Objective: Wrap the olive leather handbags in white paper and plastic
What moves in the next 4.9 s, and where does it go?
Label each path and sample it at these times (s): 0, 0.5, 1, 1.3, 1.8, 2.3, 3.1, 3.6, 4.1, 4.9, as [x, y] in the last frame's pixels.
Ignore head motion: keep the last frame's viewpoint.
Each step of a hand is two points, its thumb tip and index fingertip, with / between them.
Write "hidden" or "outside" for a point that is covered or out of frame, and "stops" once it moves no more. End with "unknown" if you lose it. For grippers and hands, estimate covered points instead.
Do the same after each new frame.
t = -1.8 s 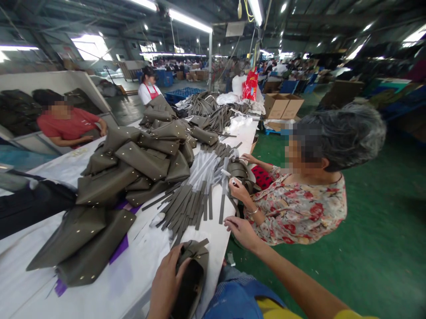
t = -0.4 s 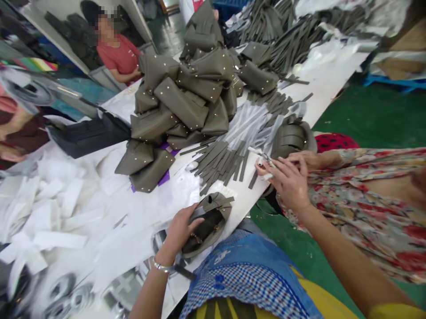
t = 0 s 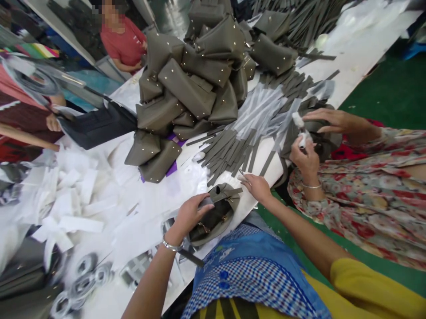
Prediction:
olive leather handbag: [213, 215] [217, 215] [219, 210] stops
left hand: [211, 205]/[210, 195] [224, 201]/[218, 191] [231, 200]/[226, 194] [227, 200]/[224, 195] [224, 199]/[216, 195] [225, 200]/[217, 197] [226, 201]/[218, 197] [226, 203]/[221, 199] stops
right hand: [242, 182]/[242, 179] [233, 194]/[230, 189] [230, 196]/[229, 197] [232, 193]/[231, 194] [227, 196]/[228, 195] [227, 197]/[227, 195] [228, 198]/[228, 197] [227, 199]/[227, 200] [227, 200]/[228, 203] [226, 200]/[230, 203]

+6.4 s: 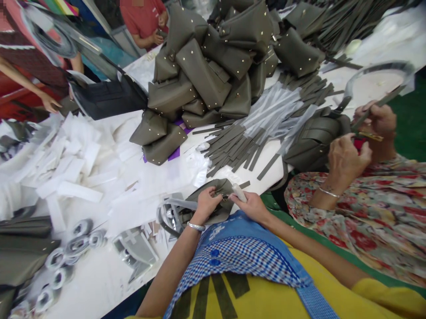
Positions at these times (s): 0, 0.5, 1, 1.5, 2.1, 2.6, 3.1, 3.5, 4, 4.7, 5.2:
olive leather handbag: [214, 199] [213, 199] [212, 198] [208, 203] [208, 203] [208, 203] [208, 203] [211, 201] [206, 201] [200, 207] [198, 209]
olive strap with plastic sleeve: [168, 211] [168, 211] [168, 211] [179, 199] [162, 206] [157, 198] [166, 201] [196, 167] [222, 198] stops
white thread snips: [239, 192] [232, 192] [230, 188] [220, 156] [195, 152] stops
left hand: [222, 196]/[218, 188] [222, 196]/[219, 189] [221, 194]/[220, 190] [164, 197]/[166, 191] [142, 221]/[143, 215] [103, 230]/[102, 214] [121, 247]/[118, 234] [191, 220]/[193, 222] [184, 221]/[181, 207] [152, 215]/[157, 204] [148, 222]/[157, 207]
right hand: [232, 196]/[232, 198] [226, 196]/[227, 200] [224, 192]/[222, 196] [223, 161]/[220, 154] [151, 208]/[144, 196] [176, 213]/[193, 211] [144, 230]/[144, 205] [183, 207]/[190, 197] [182, 221]/[186, 217] [200, 222]/[208, 227] [199, 224]/[208, 227]

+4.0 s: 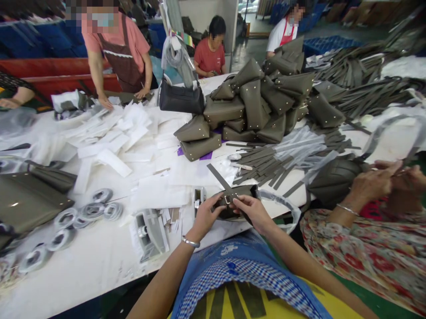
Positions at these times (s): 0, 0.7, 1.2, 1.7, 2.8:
olive strap with plastic sleeve: [263, 197] [264, 198] [262, 199] [252, 196] [257, 174]
left hand: [225, 207]/[225, 194] [205, 190]/[206, 185] [203, 194]/[207, 187] [231, 203]/[230, 201] [240, 194]/[241, 193]
right hand: [234, 201]/[232, 202] [246, 208]/[250, 217] [242, 212]/[246, 219] [220, 197]/[219, 183] [281, 158]/[267, 157]

